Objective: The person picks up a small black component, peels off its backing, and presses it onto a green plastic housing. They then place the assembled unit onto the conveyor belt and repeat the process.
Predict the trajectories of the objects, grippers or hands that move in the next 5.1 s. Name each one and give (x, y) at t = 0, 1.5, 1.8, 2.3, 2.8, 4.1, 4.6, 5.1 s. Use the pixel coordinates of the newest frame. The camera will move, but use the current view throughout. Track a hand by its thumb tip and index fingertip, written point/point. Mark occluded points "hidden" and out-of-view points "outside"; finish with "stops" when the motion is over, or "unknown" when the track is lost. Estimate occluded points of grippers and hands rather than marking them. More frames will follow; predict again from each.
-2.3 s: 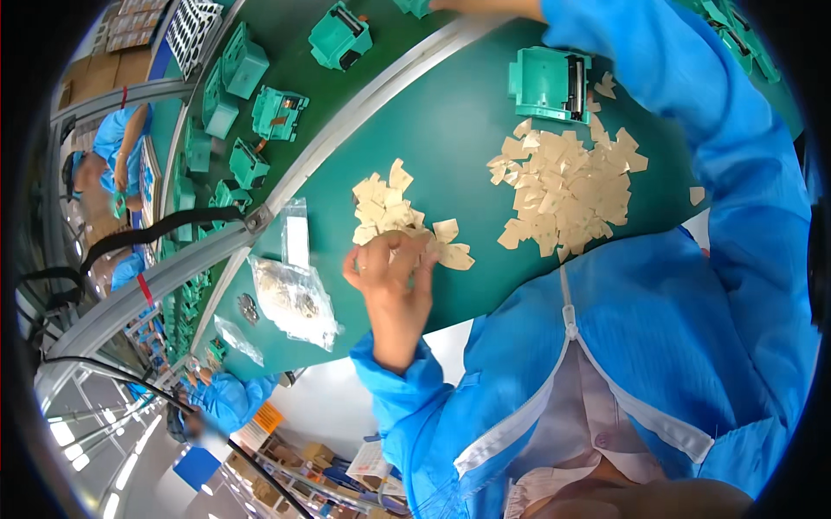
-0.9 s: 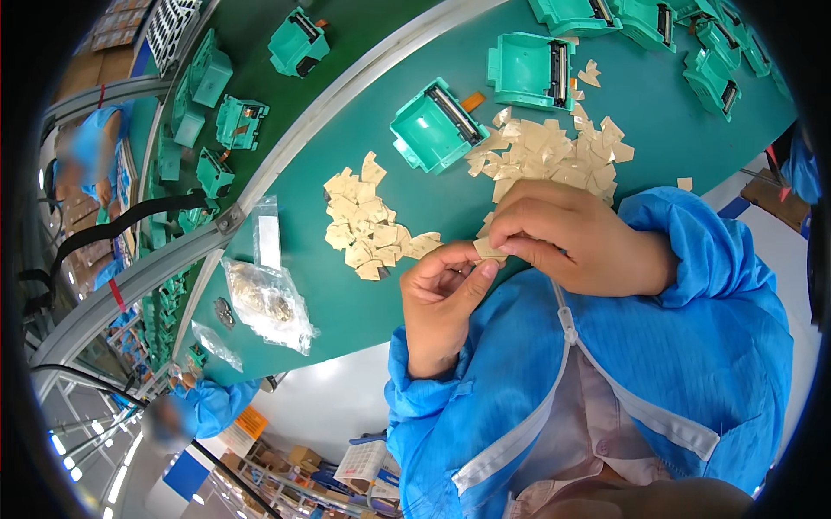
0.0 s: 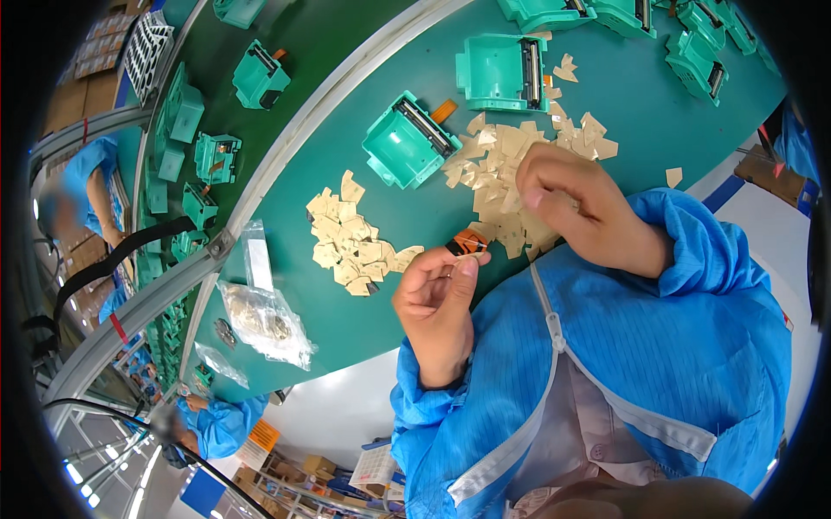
green plastic housing: (409, 140) (409, 140) (409, 140) (409, 140) (411, 150) (505, 279) (513, 277) (528, 271)
small black adhesive patch: (467, 243) (457, 222) (424, 245) (502, 253) (526, 183) (533, 255) (536, 258) (545, 256)
left hand: (476, 266)/(465, 253) (457, 235)/(441, 227) (427, 257)/(409, 253) (486, 284)/(496, 267) (387, 199)/(398, 174) (518, 279)/(509, 242) (522, 273)/(513, 246) (535, 275)/(528, 237)
right hand: (536, 203)/(537, 200) (482, 230)/(486, 219) (499, 230)/(506, 227) (504, 240)/(501, 240) (533, 175)/(536, 167) (545, 268)/(557, 255) (549, 262)/(560, 253) (560, 259)/(571, 249)

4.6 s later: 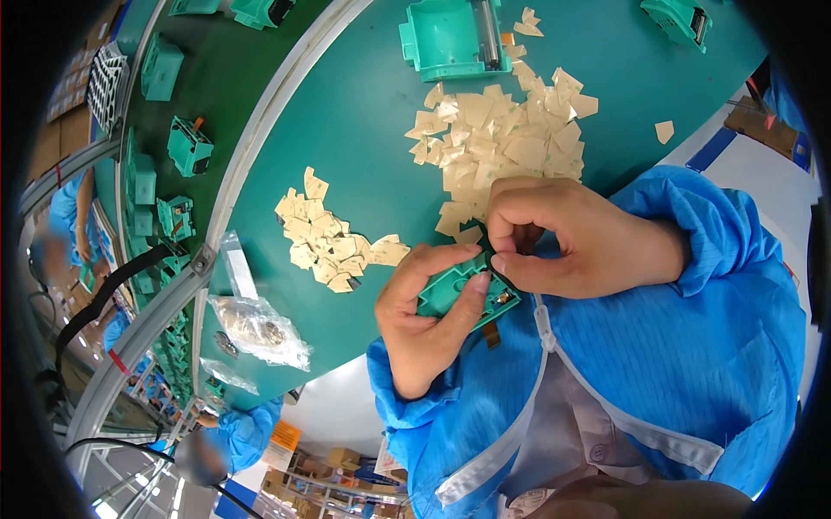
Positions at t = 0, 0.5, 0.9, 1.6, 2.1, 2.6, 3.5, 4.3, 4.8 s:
green plastic housing: (467, 291) (480, 285) (497, 284) (529, 279) (548, 270) (570, 255) (254, 125) hidden hidden
green plastic housing: hidden hidden hidden hidden hidden hidden outside (398, 33) (444, 53)
small black adhesive patch: (493, 263) (503, 261) (517, 288) (537, 290) (553, 284) (560, 273) hidden hidden hidden
left hand: (483, 277)/(469, 251) (495, 279)/(483, 242) (494, 297)/(465, 256) (513, 299)/(474, 254) (528, 293)/(491, 249) (550, 288)/(494, 248) (208, 105)/(213, 107) (379, 181)/(362, 157) (374, 129)/(361, 118)
right hand: (509, 266)/(519, 256) (520, 262)/(531, 251) (525, 285)/(527, 276) (542, 284)/(554, 267) (556, 278)/(568, 262) (567, 272)/(571, 235) (513, 103)/(486, 122) (466, 30)/(431, 15) (537, 162)/(510, 131)

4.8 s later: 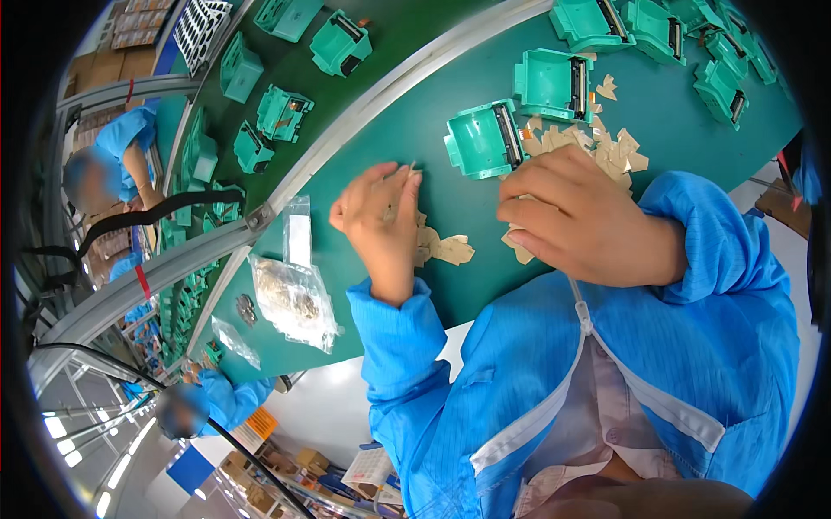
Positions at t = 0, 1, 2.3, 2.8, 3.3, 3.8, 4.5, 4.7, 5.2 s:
green plastic housing: (484, 139) (484, 139) (484, 139) (484, 139) (484, 139) (484, 139) (484, 139) (484, 139) (514, 224)
small black adhesive patch: (412, 170) (522, 252) (512, 221) (529, 228) (523, 230) (521, 242) (554, 215) (567, 199) (588, 228)
left hand: (413, 180)/(405, 170) (527, 261)/(521, 245) (509, 234)/(514, 220) (528, 241)/(523, 227) (521, 242)/(519, 226) (522, 253)/(520, 236) (523, 213)/(515, 190) (444, 164)/(463, 136) (473, 209)/(487, 186)
right hand: (529, 236)/(513, 211) (548, 254)/(539, 238) (543, 223)/(540, 202) (547, 216)/(547, 206) (549, 239)/(549, 222) (569, 200)/(575, 192) (568, 231)/(574, 224) (574, 188)/(579, 183) (592, 218)/(599, 211)

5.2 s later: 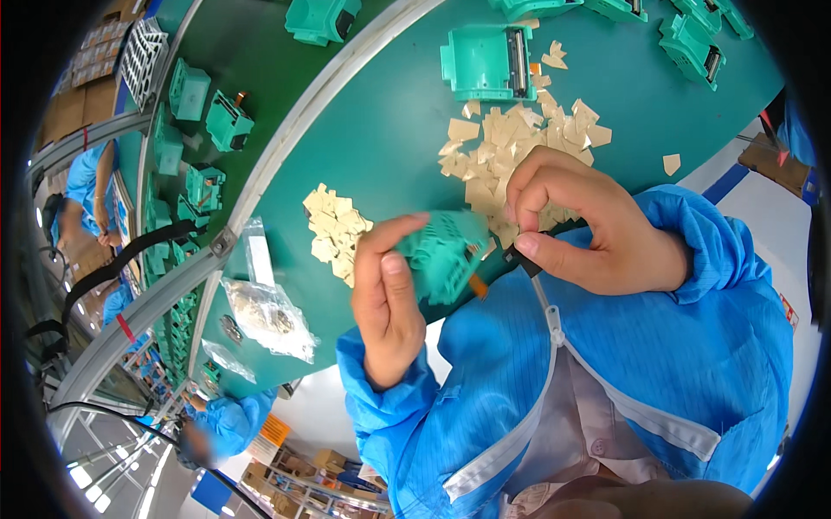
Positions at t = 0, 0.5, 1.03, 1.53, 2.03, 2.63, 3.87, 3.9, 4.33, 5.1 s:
green plastic housing: (445, 254) (496, 286) (488, 283) (486, 283) (489, 301) (494, 301) (499, 298) stops
small black adhesive patch: (523, 257) (536, 259) (532, 257) (528, 256) (513, 289) (511, 301) (516, 297) (516, 297) (515, 294) (506, 297)
left hand: (388, 256)/(410, 220) (478, 261)/(489, 243) (499, 276)/(489, 241) (498, 274)/(494, 248) (498, 306)/(487, 270) (503, 315)/(471, 275) (505, 312)/(469, 274) (505, 311)/(469, 274) (505, 311)/(469, 273) (496, 315)/(456, 276)
right hand: (529, 244)/(536, 236) (530, 264)/(538, 254) (526, 258)/(533, 244) (520, 258)/(534, 242) (517, 281)/(520, 276) (519, 294)/(526, 287) (522, 287)/(525, 278) (522, 287)/(525, 277) (521, 286)/(527, 279) (518, 282)/(516, 247)

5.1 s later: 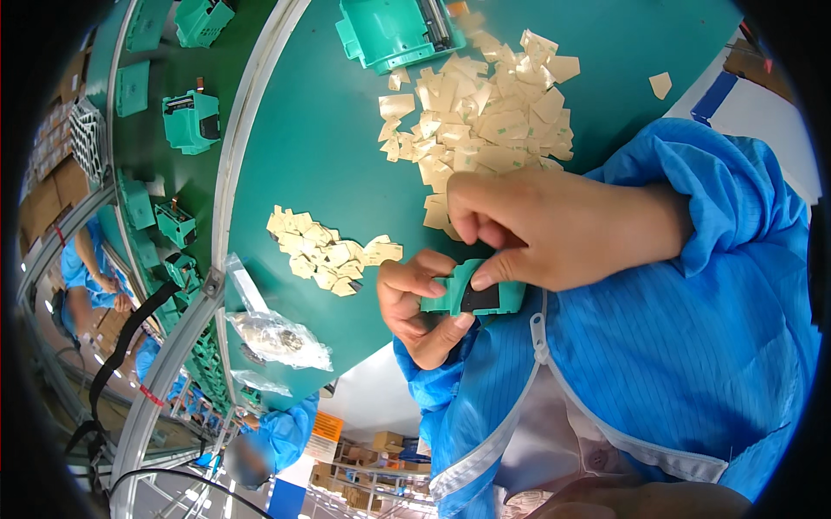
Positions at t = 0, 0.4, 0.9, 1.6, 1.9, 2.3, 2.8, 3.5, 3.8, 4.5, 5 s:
green plastic housing: (473, 289) (451, 304) (281, 266) hidden hidden hidden hidden hidden hidden hidden hidden
green plastic housing: (204, 19) (204, 19) (204, 19) (202, 26) (277, 112) (310, 129) (320, 122) stops
small black adhesive patch: (480, 295) (451, 309) (261, 252) hidden hidden hidden hidden hidden hidden hidden hidden
small black adhesive patch: hidden hidden hidden hidden hidden hidden (378, 248) (431, 253) (427, 240) (437, 215) (430, 215)
left hand: (473, 316)/(424, 283) (439, 329)/(388, 296) (250, 269)/(228, 262) (205, 209)/(197, 197) (349, 250)/(315, 237) (394, 257)/(372, 244) (374, 257)/(358, 246) (461, 249)/(440, 222) (444, 241)/(427, 219) (441, 240)/(424, 220) (445, 231)/(413, 215)
right hand: (492, 275)/(480, 238) (424, 295)/(459, 278) (416, 282)/(391, 248) (223, 22)/(201, 17) (329, 106)/(296, 98) (384, 169)/(343, 167) (436, 256)/(418, 244) (446, 248)/(429, 237) (466, 243)/(450, 229) (450, 205)/(446, 193) (452, 209)/(443, 196)

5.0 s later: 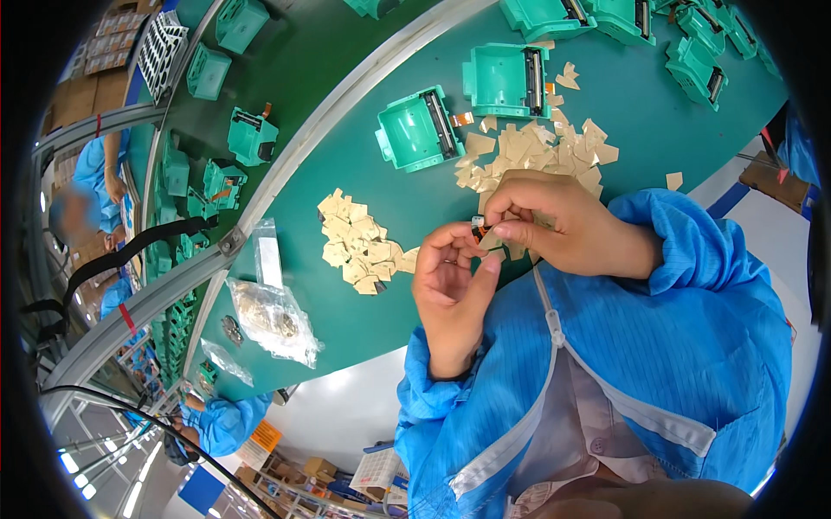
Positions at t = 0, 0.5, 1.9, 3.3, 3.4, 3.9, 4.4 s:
green plastic housing: (418, 130) (418, 130) (418, 130) (509, 288) stops
small black adhesive patch: (483, 234) (454, 224) (507, 259) (538, 264) (539, 262) (539, 261) (533, 258)
left hand: (490, 251)/(470, 229) (452, 237)/(442, 227) (489, 268)/(467, 215) (513, 286)/(504, 251) stops
right hand: (503, 234)/(498, 222) (486, 239)/(483, 220) (523, 260)/(523, 249) (540, 265)/(558, 259) (541, 262)/(559, 258) (541, 261)/(561, 254) (534, 258)/(544, 249)

